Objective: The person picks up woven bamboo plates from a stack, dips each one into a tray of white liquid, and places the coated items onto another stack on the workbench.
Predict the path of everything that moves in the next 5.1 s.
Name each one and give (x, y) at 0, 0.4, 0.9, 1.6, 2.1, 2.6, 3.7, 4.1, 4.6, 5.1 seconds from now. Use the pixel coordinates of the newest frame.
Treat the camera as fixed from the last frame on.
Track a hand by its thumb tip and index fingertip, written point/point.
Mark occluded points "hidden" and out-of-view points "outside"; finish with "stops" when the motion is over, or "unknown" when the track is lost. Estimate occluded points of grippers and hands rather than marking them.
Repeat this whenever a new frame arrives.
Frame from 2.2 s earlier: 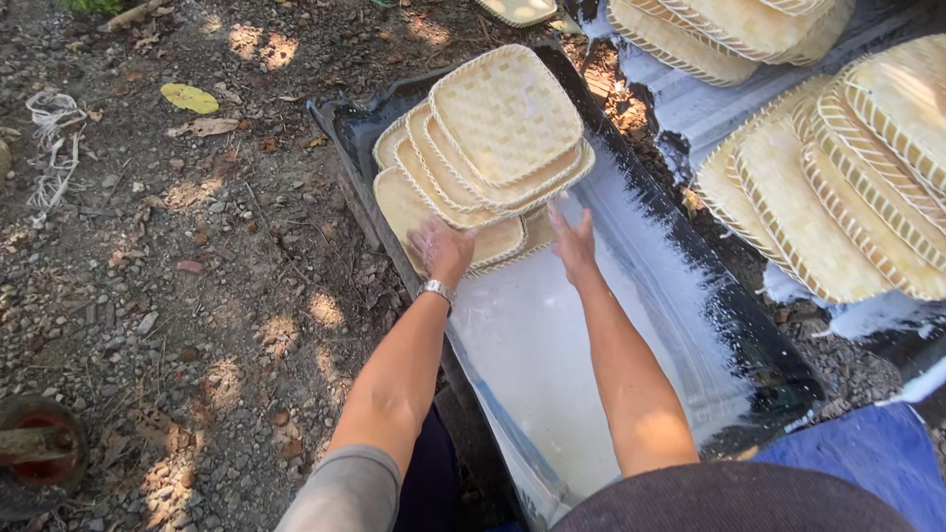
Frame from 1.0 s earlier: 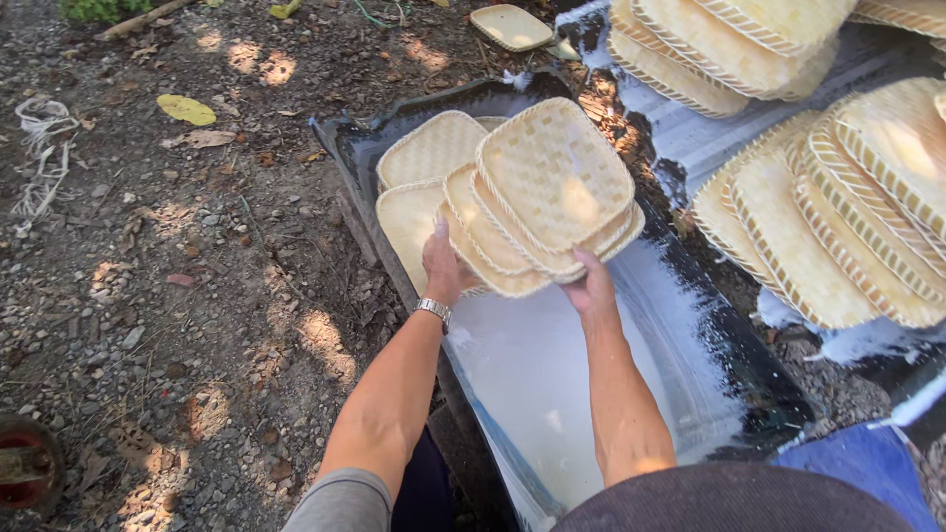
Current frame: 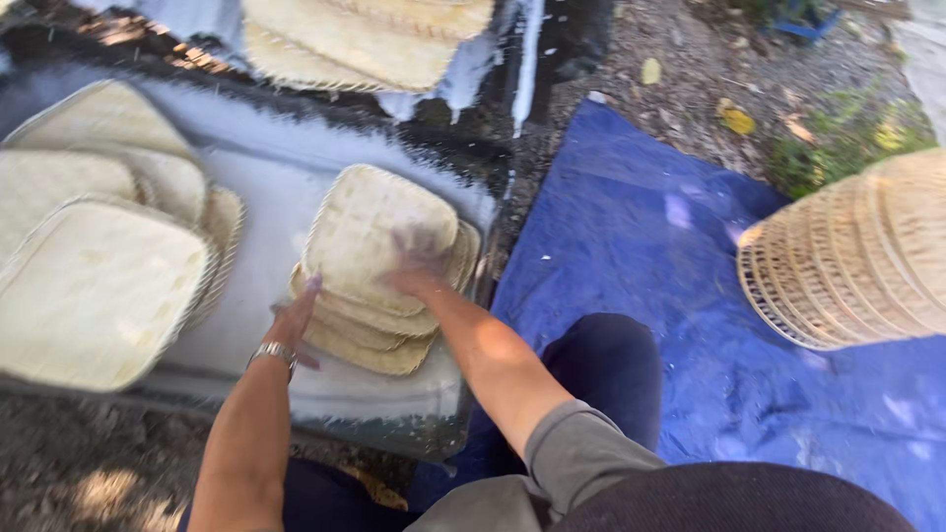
bunch of woven bamboo plates: (384, 263) (372, 271) (349, 286) (349, 308) (330, 312) (313, 270) (349, 294) (336, 291) (333, 291) (331, 264)
left hand: (317, 272)/(287, 293) (329, 289)/(282, 303) (296, 289)/(264, 293) (278, 306)/(277, 302) (250, 293)/(244, 308) (243, 266)/(234, 276) (299, 320)/(297, 324) (293, 301)/(241, 304) (362, 308)/(315, 275) (310, 269)/(257, 258)
right hand: (378, 283)/(395, 233) (348, 323)/(362, 270) (357, 244)/(371, 203) (348, 260)/(353, 221) (361, 258)/(375, 260) (344, 213)/(343, 212) (366, 252)/(388, 251) (366, 250)/(367, 253) (370, 246)/(365, 248) (369, 235)/(379, 212)

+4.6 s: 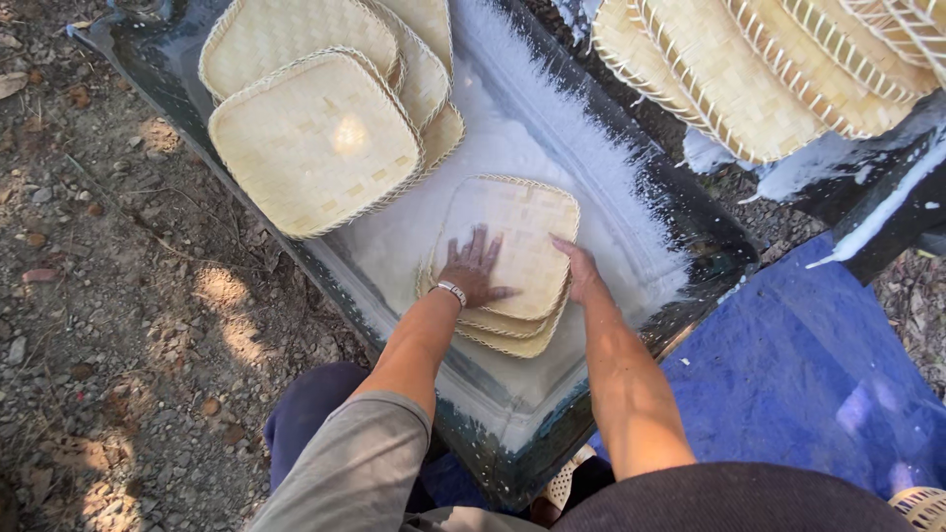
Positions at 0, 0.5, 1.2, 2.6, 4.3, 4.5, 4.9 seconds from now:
bunch of woven bamboo plates: (506, 259) (521, 235) (525, 231) (509, 257) hidden outside outside
left hand: (518, 289)/(497, 233) (497, 227)/(465, 188) (448, 168)/(484, 179) (470, 204)/(476, 197) (441, 216)/(457, 205) (429, 196)/(426, 183) (340, 135)/(321, 112)
right hand: (556, 239)/(546, 237) (566, 232)/(585, 216) (569, 258)/(604, 212) (559, 275)/(557, 236) unknown

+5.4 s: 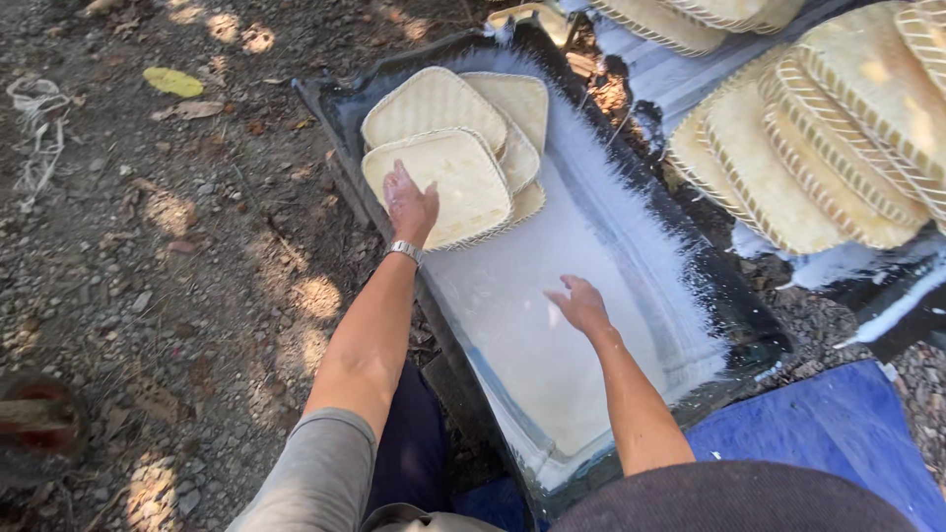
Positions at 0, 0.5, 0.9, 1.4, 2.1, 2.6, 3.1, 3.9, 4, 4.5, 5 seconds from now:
bunch of woven bamboo plates: (439, 188) (437, 185) (440, 173) (552, 246) (587, 360) (565, 353) (521, 351) (579, 304) (579, 298) (593, 299) (600, 282)
bunch of woven bamboo plates: (432, 114) (432, 114) (432, 114) (432, 114) (464, 201) (478, 147) stops
left hand: (435, 185)/(391, 161) (454, 203)/(429, 200) (483, 219)/(450, 197) (553, 258)/(537, 224) (509, 301)/(508, 275) (541, 290)/(528, 267) (508, 259)/(488, 268) (518, 248)/(525, 263) (520, 238)/(526, 246) (633, 271)/(612, 234) (595, 246)/(580, 206)
right hand: (550, 293)/(565, 276) (479, 200)/(499, 209) (477, 192)/(503, 202) (605, 266)/(594, 252) (631, 331)/(641, 344) (606, 325)/(616, 339) (573, 324)/(569, 334) (642, 278)/(655, 284) (651, 276)/(659, 276) (657, 313)/(634, 297) (688, 308)/(660, 287)

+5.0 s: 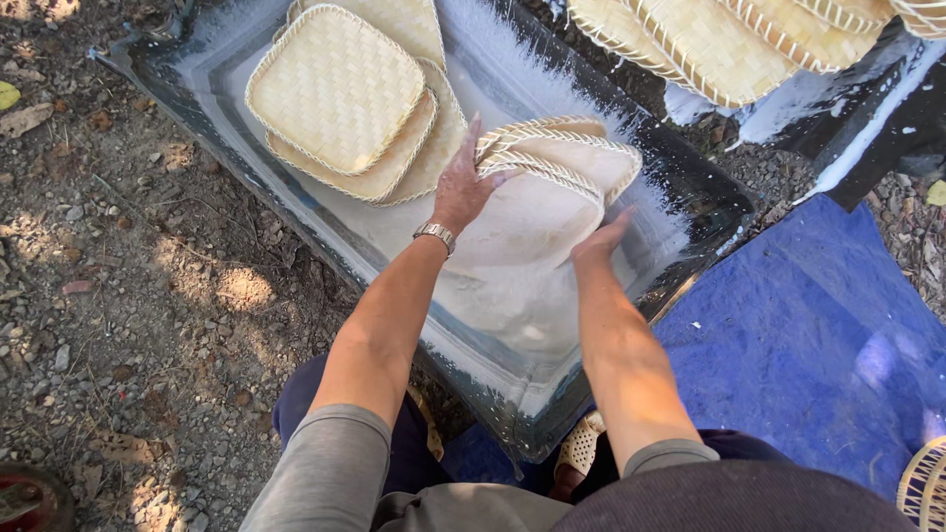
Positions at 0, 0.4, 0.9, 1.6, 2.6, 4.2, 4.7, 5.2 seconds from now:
bunch of woven bamboo plates: (540, 199) (500, 247) (517, 247) (518, 249) (524, 256) hidden hidden outside
left hand: (509, 177)/(479, 133) (463, 204)/(411, 203) (462, 222)/(421, 218) (459, 223)/(432, 212) (470, 243)/(459, 259) (439, 236)/(418, 225) (433, 221)/(414, 211) (425, 215)/(413, 207)
right hand: (631, 207)/(600, 190) (553, 229)/(581, 220) (523, 255)/(546, 227) (583, 203)/(606, 206) (571, 200)/(556, 221) unknown

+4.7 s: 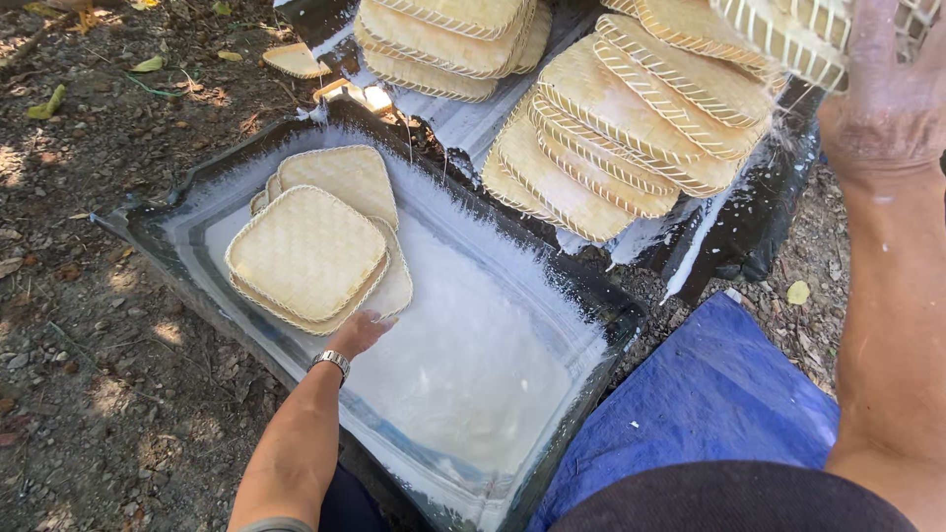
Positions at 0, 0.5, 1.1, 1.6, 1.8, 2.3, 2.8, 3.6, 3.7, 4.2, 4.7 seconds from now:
bunch of woven bamboo plates: (307, 257) (307, 257) (297, 249) (290, 256) (298, 255) (302, 260) (318, 268) (439, 342) (448, 357) (432, 385) (399, 369)
left hand: (392, 323)/(375, 317) (385, 318)/(374, 314) (332, 295)/(316, 311) (301, 296)/(261, 343) (307, 297)/(280, 335) (326, 311)/(309, 336) (362, 313)/(359, 331) (394, 340)/(375, 328) (393, 356)/(380, 350) (376, 353)/(376, 361) (371, 311)/(356, 326)

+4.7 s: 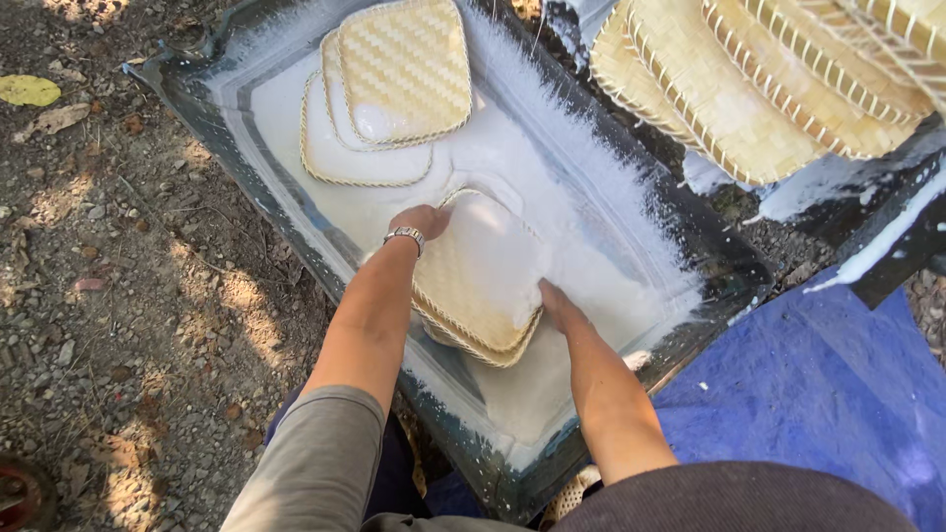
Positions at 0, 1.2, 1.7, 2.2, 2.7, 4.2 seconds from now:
bunch of woven bamboo plates: (473, 275) (532, 243) (539, 252) (552, 267) (543, 276) (576, 257)
left hand: (450, 207)/(431, 220) (460, 189)/(455, 162) (486, 197)/(475, 220) (513, 245)/(490, 234) (499, 237)/(506, 246) (636, 267)/(657, 223)
right hand: (535, 273)/(528, 282) (577, 233)/(597, 219) (583, 228)/(630, 195) (576, 246)/(612, 196) (576, 255)/(624, 237) (619, 286)/(625, 243)

